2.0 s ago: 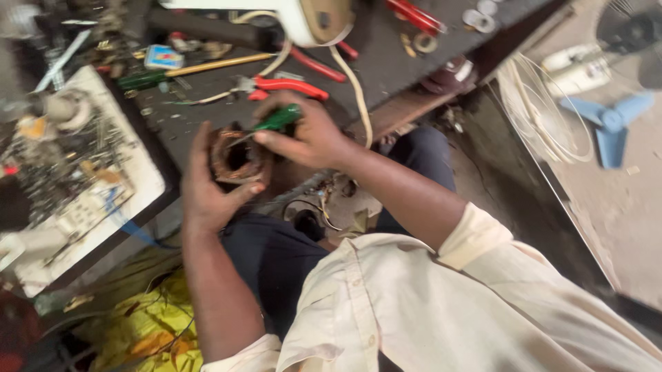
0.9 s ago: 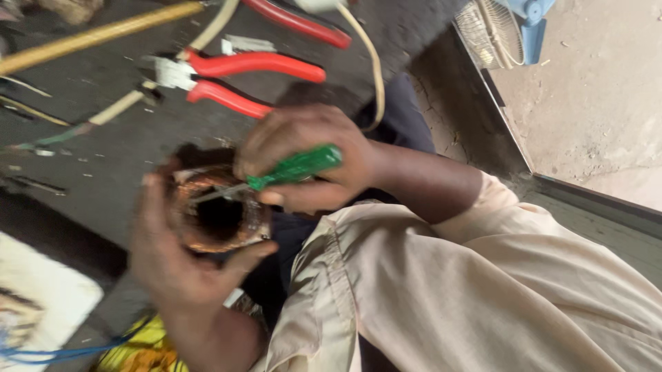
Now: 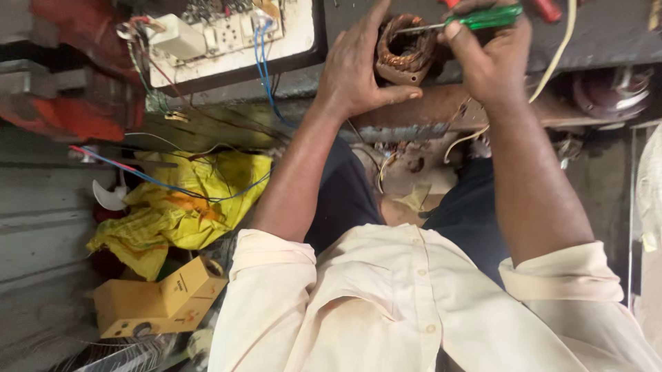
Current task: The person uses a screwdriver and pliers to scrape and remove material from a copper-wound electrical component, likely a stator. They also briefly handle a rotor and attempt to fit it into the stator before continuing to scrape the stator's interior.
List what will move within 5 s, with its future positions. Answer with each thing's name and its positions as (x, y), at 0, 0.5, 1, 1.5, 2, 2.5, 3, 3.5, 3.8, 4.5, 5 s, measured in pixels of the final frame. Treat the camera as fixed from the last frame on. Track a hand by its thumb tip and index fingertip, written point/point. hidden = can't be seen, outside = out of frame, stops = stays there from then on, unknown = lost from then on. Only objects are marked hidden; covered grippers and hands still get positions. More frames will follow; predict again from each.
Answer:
copper-wound motor stator: (404, 50) (389, 75) (395, 72) (399, 76) (399, 72) (399, 73) (400, 75) (391, 72) (389, 73) (417, 111) (455, 157)
small green-handled screwdriver: (459, 22) (435, 51) (444, 53) (450, 56) (450, 51) (471, 40) (463, 50) (535, 100) (495, 192) (468, 209) (492, 225)
left hand: (417, 98)/(380, 2) (405, 115)/(369, 33) (410, 117)/(378, 22) (404, 124)/(387, 22) (400, 123)/(386, 22) (403, 125)/(385, 22) (403, 122)/(388, 29) (404, 100)/(378, 40) (349, 72)/(402, 61) (385, 101)/(430, 104) (423, 134)/(472, 154)
right hand: (452, 26)/(462, 15) (430, 52)/(439, 40) (440, 54)/(450, 45) (446, 57)/(456, 49) (450, 51)/(458, 39) (478, 39)/(484, 29) (461, 50)/(471, 42) (541, 101)/(548, 94) (498, 186)/(495, 184) (459, 216)/(468, 199) (456, 232)/(483, 222)

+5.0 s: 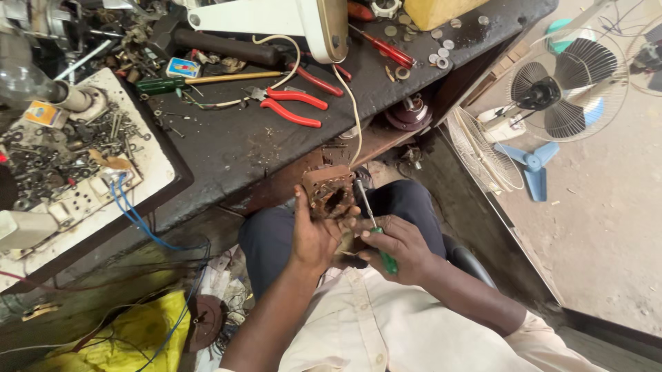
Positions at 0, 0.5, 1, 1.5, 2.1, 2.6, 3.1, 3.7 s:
copper-wound motor stator: (329, 192) (316, 192) (314, 192) (312, 192) (311, 191) (312, 190) (314, 188) (260, 153)
small green-handled screwdriver: (378, 229) (339, 215) (335, 212) (331, 210) (326, 209) (332, 207) (340, 209) (350, 208)
left hand: (294, 190)/(339, 182) (282, 197)/(320, 176) (276, 196)/(320, 175) (275, 197)/(316, 174) (276, 197)/(313, 178) (279, 191)/(319, 177) (285, 188)/(320, 174) (287, 171)/(237, 130)
right hand: (361, 251)/(366, 233) (338, 235)/(326, 220) (331, 231)/(321, 219) (326, 228)/(319, 220) (323, 229)/(314, 216) (327, 230)/(319, 215) (332, 232)/(328, 218) (345, 231)/(337, 214)

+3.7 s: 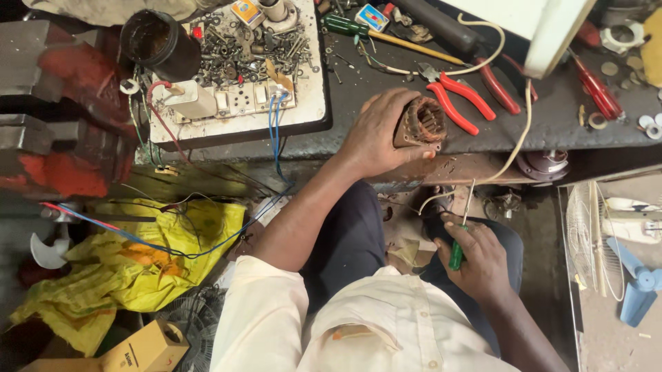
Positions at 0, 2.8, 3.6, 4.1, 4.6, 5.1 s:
copper-wound motor stator: (421, 124) (403, 117) (403, 117) (403, 117) (403, 117) (403, 124)
small green-handled screwdriver: (462, 225) (448, 88) (444, 88) (448, 88) (453, 84) (475, 81)
right hand: (439, 241)/(450, 224) (415, 138)/(437, 82) (412, 140)/(433, 83) (414, 140)/(438, 85) (417, 144)/(440, 82) (456, 105)/(457, 85)

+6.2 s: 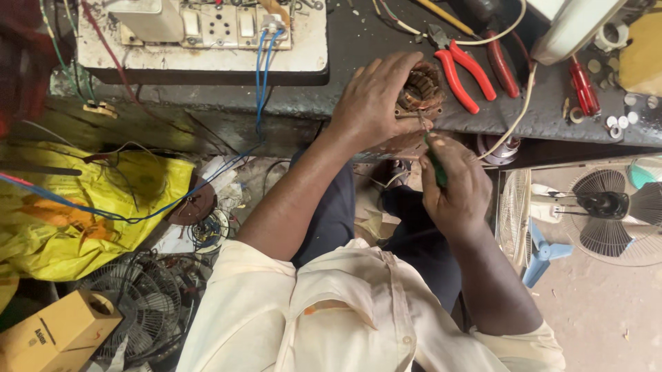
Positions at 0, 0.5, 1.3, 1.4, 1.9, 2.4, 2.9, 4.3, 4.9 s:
small green-handled screwdriver: (431, 147) (440, 139) (467, 168) (464, 165) (460, 159) (445, 163) (442, 157) (479, 191) (485, 199)
left hand: (425, 128)/(414, 51) (424, 129)/(413, 53) (429, 129)/(417, 54) (429, 129)/(418, 54) (429, 133)/(415, 47) (430, 131)/(411, 38) (428, 131)/(410, 40) (418, 143)/(411, 44) (422, 137)/(429, 64)
right hand: (426, 156)/(442, 140) (441, 142)/(469, 128) (474, 183)/(490, 179) (469, 181)/(486, 178) (457, 170)/(480, 169) (445, 173)/(464, 176) (439, 163)/(456, 163) (479, 200)/(508, 202) (488, 206)/(511, 203)

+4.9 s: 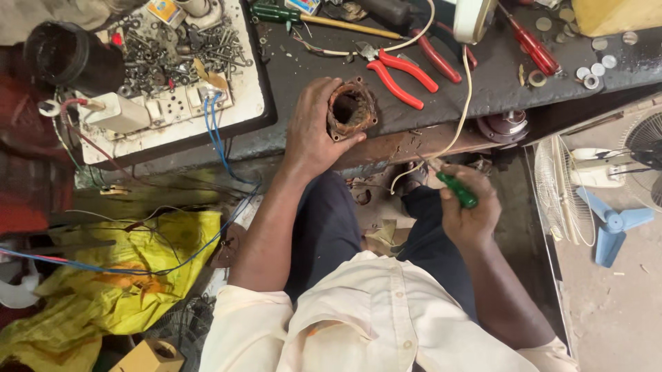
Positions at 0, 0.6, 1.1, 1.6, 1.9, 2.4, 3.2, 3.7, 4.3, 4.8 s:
copper-wound motor stator: (351, 110) (357, 108) (362, 115) (361, 109) (359, 114) (348, 98) (334, 97) (334, 97) (354, 110) (357, 122)
small green-handled screwdriver: (445, 179) (353, 51) stops
metal rotor with shaft: hidden hidden hidden hidden outside (564, 155) (456, 211) (450, 213) (497, 203) (402, 158)
left hand: (366, 139)/(339, 78) (367, 137)/(349, 77) (365, 146)/(354, 81) (364, 136)/(350, 78) (361, 141)/(348, 82) (365, 126)/(331, 67) (420, 215)/(422, 202) (403, 209)/(397, 167) (362, 137)/(336, 81) (357, 151)/(339, 98)
right hand: (446, 185)/(463, 175) (444, 98)/(452, 74) unknown

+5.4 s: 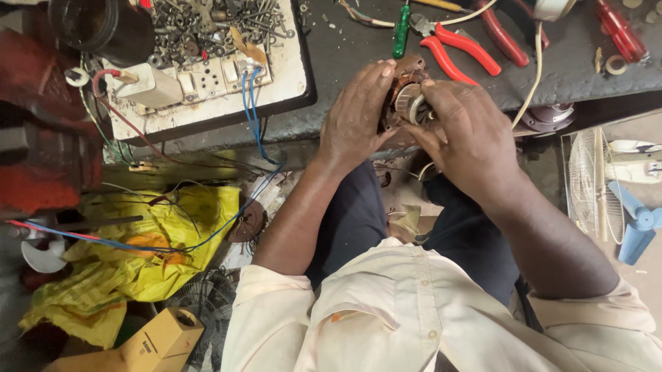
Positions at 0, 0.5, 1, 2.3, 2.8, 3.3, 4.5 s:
copper-wound motor stator: (403, 91) (403, 94) (402, 90) (411, 91) (409, 102) (418, 98) (419, 92)
left hand: (404, 132)/(388, 68) (409, 129)/(389, 71) (408, 123)/(393, 84) (405, 119)/(420, 88) (399, 115)/(422, 86) (420, 134)/(432, 80) (416, 129)/(428, 79)
right hand: (408, 128)/(429, 87) (400, 126)/(426, 92) (406, 129)/(426, 101) (422, 119)/(437, 103) (443, 126)/(435, 142) (443, 112)/(430, 131) (443, 116)/(427, 132)

